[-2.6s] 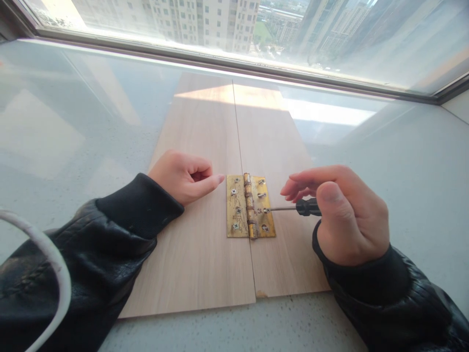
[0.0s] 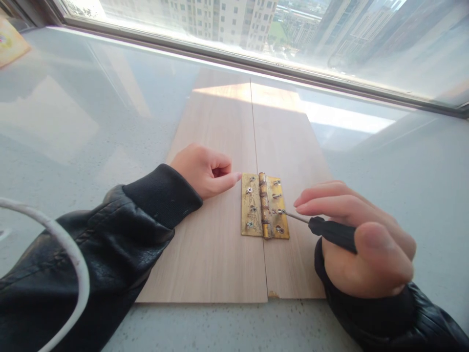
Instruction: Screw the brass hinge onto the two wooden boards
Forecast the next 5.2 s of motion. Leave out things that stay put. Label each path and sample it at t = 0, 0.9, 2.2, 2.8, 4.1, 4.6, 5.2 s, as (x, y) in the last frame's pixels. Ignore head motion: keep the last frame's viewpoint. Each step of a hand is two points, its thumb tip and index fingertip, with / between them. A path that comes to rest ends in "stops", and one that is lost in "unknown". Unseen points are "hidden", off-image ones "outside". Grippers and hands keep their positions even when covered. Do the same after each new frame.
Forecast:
black-handled screwdriver: (321, 227) (325, 199) (315, 205) (313, 204) hidden (327, 209) (330, 207)
right hand: (356, 220)/(302, 214) (360, 167)/(328, 189) (330, 169)/(303, 199) (323, 166)/(303, 204) unknown

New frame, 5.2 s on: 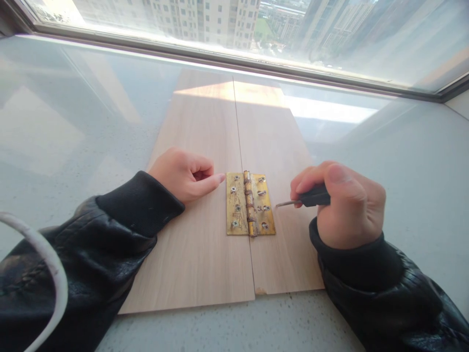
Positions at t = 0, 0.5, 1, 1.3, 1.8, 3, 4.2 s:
black-handled screwdriver: (305, 199) (302, 193) (290, 215) (308, 180) (308, 182) (309, 175) (329, 190)
left hand: (220, 175)/(197, 187) (220, 176)/(196, 186) (220, 175)/(196, 185) (219, 176)/(196, 186) (220, 176)/(197, 186) (219, 176)/(196, 186) (188, 149)/(182, 141)
right hand: (325, 164)/(301, 199) (311, 176)/(312, 179) (296, 174)/(283, 181) (333, 160)/(329, 150) (325, 167)/(330, 151) (330, 168)/(325, 155) (340, 174)/(342, 163)

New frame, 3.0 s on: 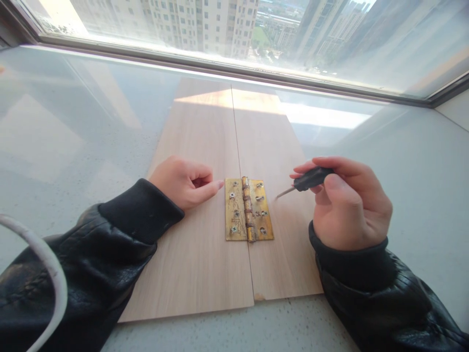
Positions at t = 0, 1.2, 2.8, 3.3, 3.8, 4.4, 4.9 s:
black-handled screwdriver: (304, 182) (324, 196) hidden hidden hidden hidden (368, 234)
two wooden boards joined by a brass hinge: (236, 193) (236, 193) (327, 200) (297, 183) (309, 190) (308, 213) (259, 223)
left hand: (218, 183)/(196, 193) (188, 156)/(182, 148) outside (432, 199)/(439, 151) outside/(274, 215) unknown
right hand: (323, 175)/(318, 163) (334, 181)/(335, 170) unknown

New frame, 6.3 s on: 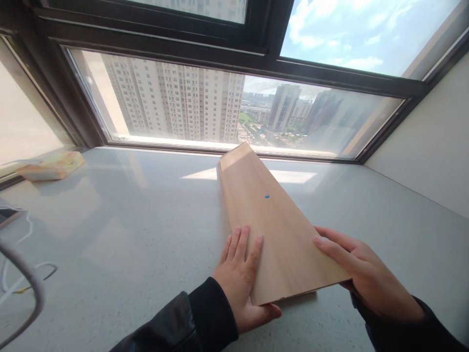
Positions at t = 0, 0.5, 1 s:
two wooden boards joined by a brass hinge: (270, 225) (344, 226) hidden
left hand: (283, 325)/(260, 237) (381, 313)/(338, 233) (357, 287)/(344, 242)

